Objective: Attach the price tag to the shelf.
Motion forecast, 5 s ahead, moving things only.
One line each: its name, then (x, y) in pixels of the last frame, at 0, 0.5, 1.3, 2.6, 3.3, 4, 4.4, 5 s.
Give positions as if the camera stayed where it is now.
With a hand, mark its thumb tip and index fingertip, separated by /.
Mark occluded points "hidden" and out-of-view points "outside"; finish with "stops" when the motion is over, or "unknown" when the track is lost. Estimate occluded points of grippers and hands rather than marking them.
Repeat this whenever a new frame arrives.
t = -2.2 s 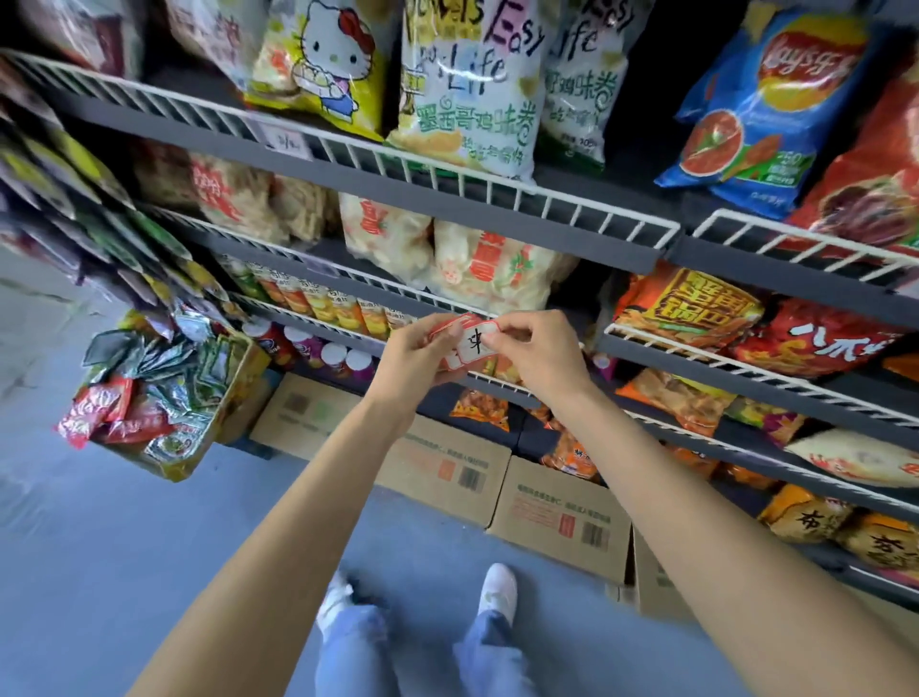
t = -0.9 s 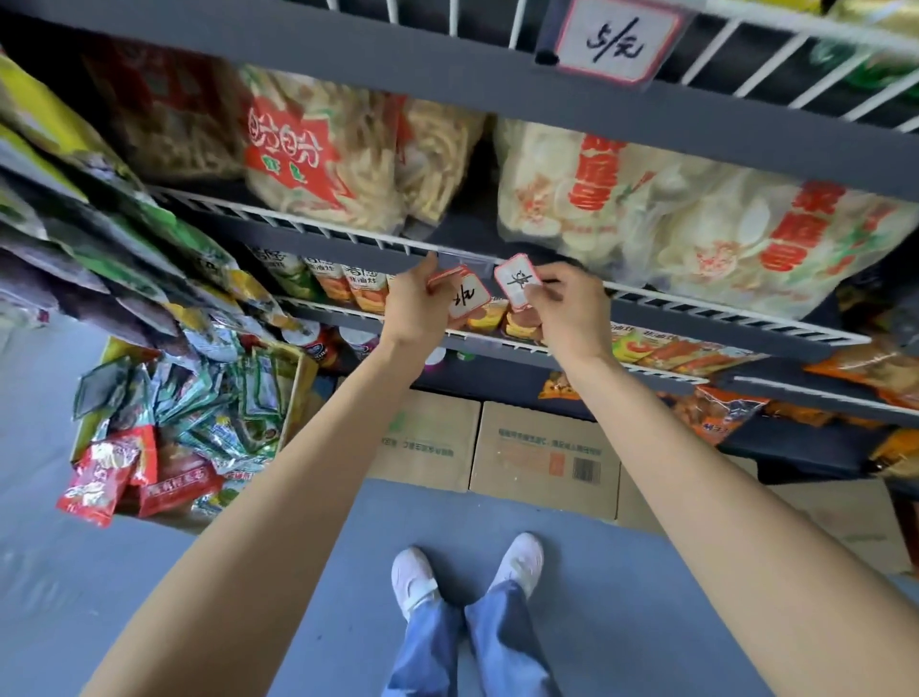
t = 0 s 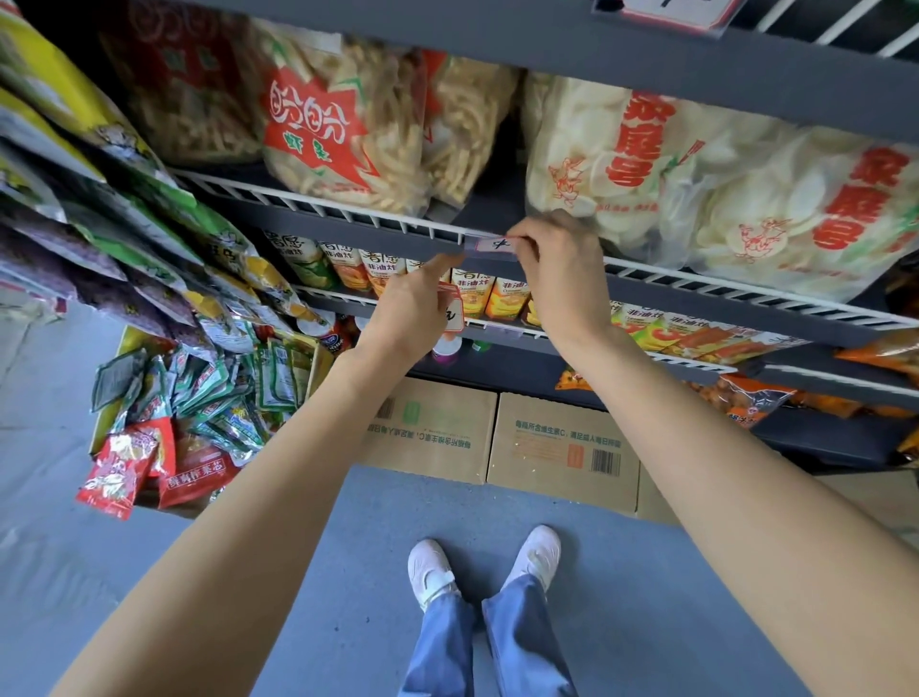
stack of red-bordered price tags: (449, 312) (449, 308) (452, 308) (467, 288) (476, 316) (486, 355) (489, 348) (494, 351)
5 yuan price tag: hidden hidden hidden hidden hidden (532, 333) (503, 330) (506, 330)
left hand: (442, 285)/(460, 244) (435, 284)/(458, 239) (438, 284)/(459, 238) (460, 263)/(455, 239) (473, 295)/(482, 293) (474, 349)/(480, 340) (480, 342)/(481, 327) (484, 342)/(488, 346)
right hand: (519, 236)/(513, 235) (514, 272)/(509, 260) (528, 282)/(510, 258) (513, 292)/(505, 250) (489, 315)/(492, 303) (540, 336)/(532, 330) (512, 334)/(513, 338) (513, 328)/(518, 328)

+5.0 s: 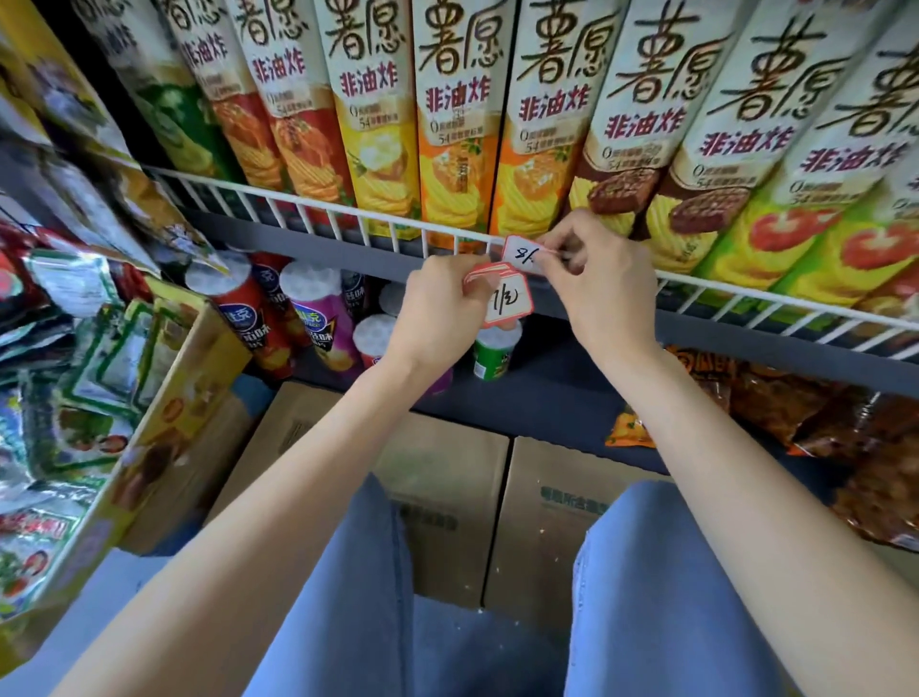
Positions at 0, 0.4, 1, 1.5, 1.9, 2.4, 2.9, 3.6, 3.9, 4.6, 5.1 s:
stack of red-bordered price tags: (503, 295) (486, 311) (472, 330) (473, 329) (473, 329) (474, 329) (474, 327) (486, 318) (490, 300) (522, 234) hidden
left hand: (482, 270)/(491, 288) (467, 287)/(482, 265) (451, 304)/(479, 265) (451, 302)/(481, 261) (452, 304)/(479, 264) (452, 302)/(479, 262) (453, 299)/(480, 260) (471, 291)/(486, 243) (474, 275)/(486, 250) (503, 203)/(508, 213) unknown
right hand: (539, 248)/(550, 248) (546, 246)/(555, 252) (537, 241)/(533, 239) (536, 254)/(534, 238) (548, 258)/(539, 258) (553, 267)/(547, 262) (556, 280)/(549, 263) (543, 294)/(538, 268) (548, 287)/(539, 261) (555, 218)/(539, 205) unknown

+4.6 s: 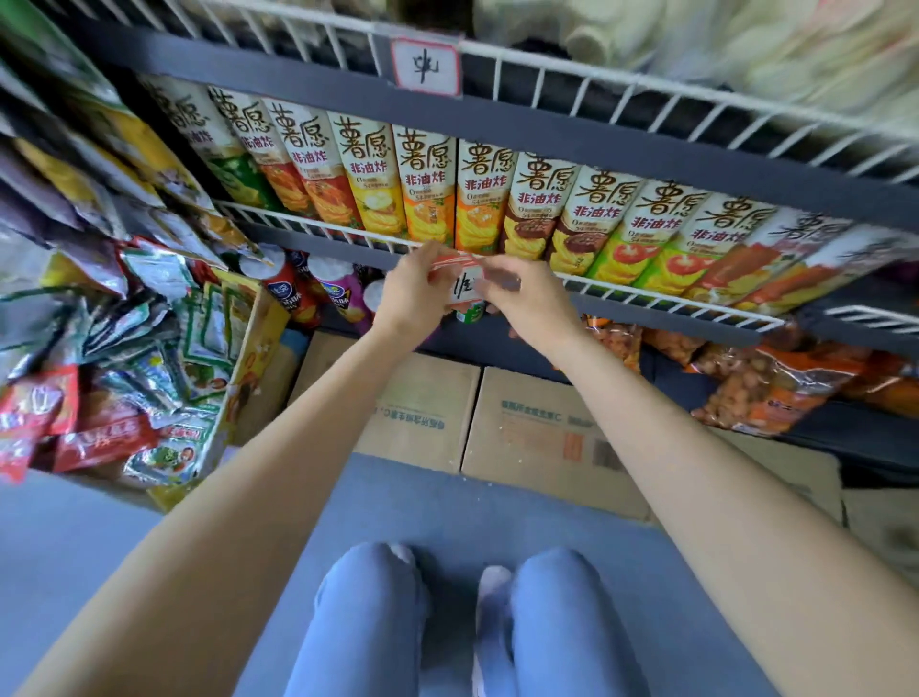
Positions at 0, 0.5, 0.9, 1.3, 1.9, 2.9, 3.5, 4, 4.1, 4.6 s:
stack of red-bordered price tags: (461, 280) (681, 366) outside hidden outside outside outside outside stops
7 yuan price tag: hidden (802, 409) hidden hidden outside outside outside outside outside outside
left hand: (449, 267)/(455, 264) (667, 338)/(698, 346) outside unknown
right hand: (476, 276)/(472, 259) (705, 358)/(732, 361) outside unknown

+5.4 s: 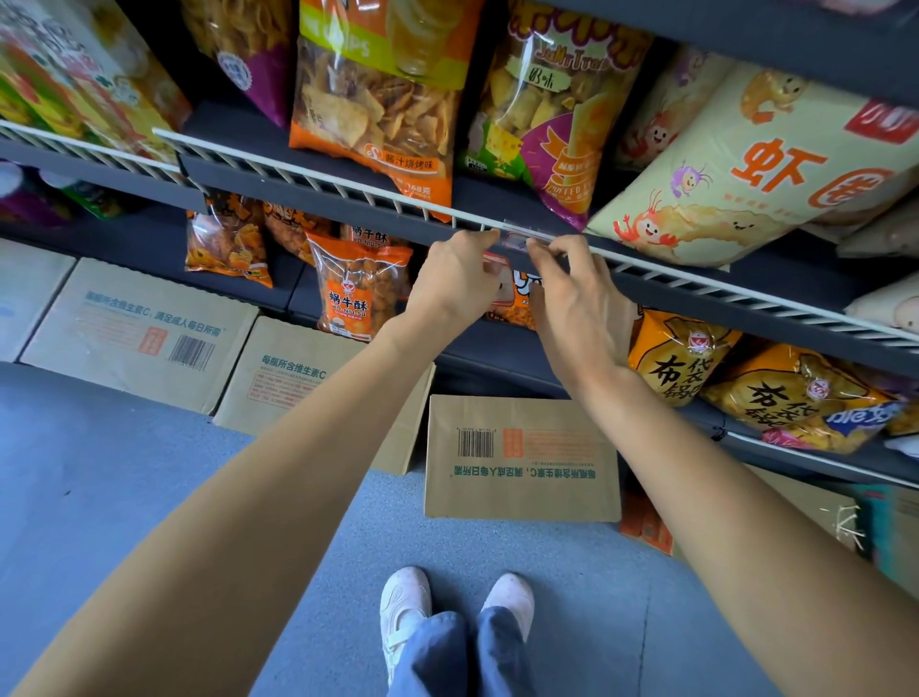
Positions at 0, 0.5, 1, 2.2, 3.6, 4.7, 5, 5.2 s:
stack of red-bordered price tags: (498, 279) (489, 269) (480, 259) outside outside outside outside outside
7 yuan price tag: (520, 241) (519, 232) (521, 229) (820, 311) hidden hidden hidden hidden
left hand: (485, 258)/(497, 220) (482, 245)/(489, 244) (474, 234)/(483, 228) outside outside outside outside outside
right hand: (555, 292)/(544, 245) (551, 288)/(541, 238) (540, 286)/(534, 239) outside outside outside outside outside

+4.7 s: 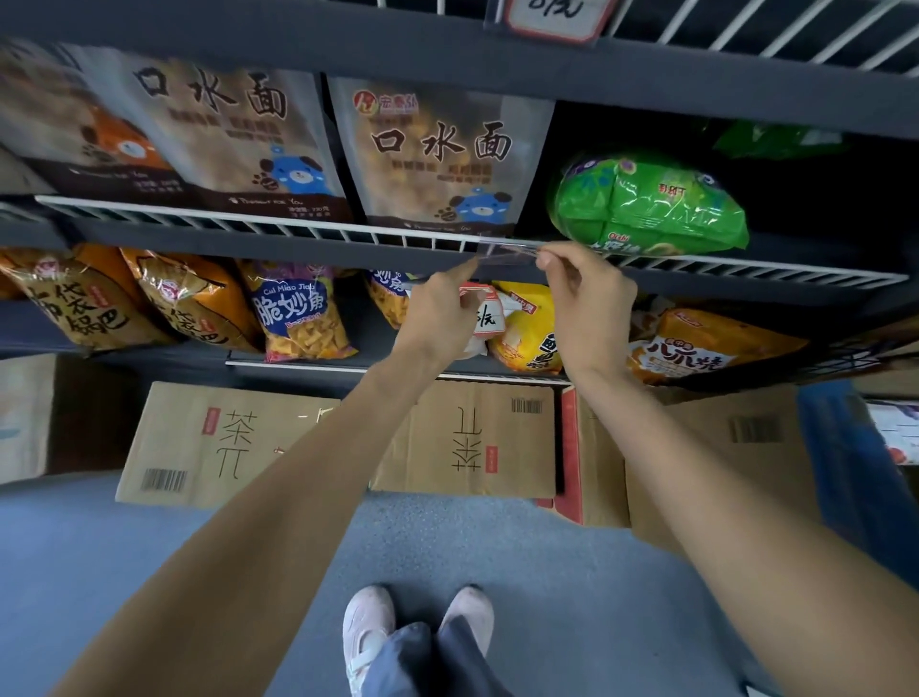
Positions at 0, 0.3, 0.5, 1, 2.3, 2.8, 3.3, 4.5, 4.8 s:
stack of red-bordered price tags: (484, 312) (464, 317) (463, 316) (463, 313) (451, 273) (422, 254) (137, 305) hidden hidden
5 yuan price tag: (517, 249) (496, 256) (493, 262) (492, 269) (494, 247) (485, 237) (485, 237) hidden hidden
left hand: (475, 290)/(473, 249) (453, 294)/(474, 250) (451, 294)/(473, 251) (451, 291)/(473, 248) (440, 252)/(451, 249) (407, 229)/(420, 223) (97, 258)/(137, 245) unknown
right hand: (549, 257)/(537, 253) (520, 252)/(517, 247) (522, 252)/(518, 249) (531, 283)/(522, 262) (538, 305)/(520, 251) (508, 274)/(491, 242) (171, 284)/(164, 281) unknown

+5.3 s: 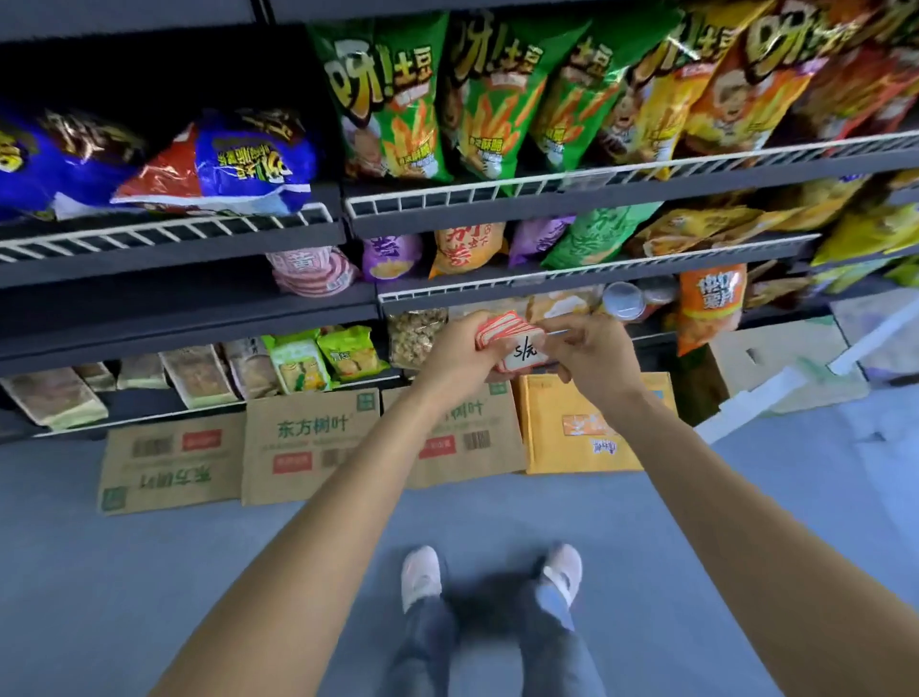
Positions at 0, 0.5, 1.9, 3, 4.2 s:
stack of red-bordered price tags: (503, 339) (555, 316) (532, 302) (513, 320) (511, 319)
5 yuan price tag: (524, 349) (581, 317) (548, 277) (530, 280) (528, 287)
left hand: (516, 335)/(513, 324) (562, 309)/(557, 302) (534, 301)/(527, 292) (509, 317)/(515, 289) (509, 318)/(515, 287)
right hand: (539, 333)/(534, 328) (590, 308)/(584, 309) (558, 273)/(558, 271) (545, 276)/(540, 276) (555, 287)/(545, 290)

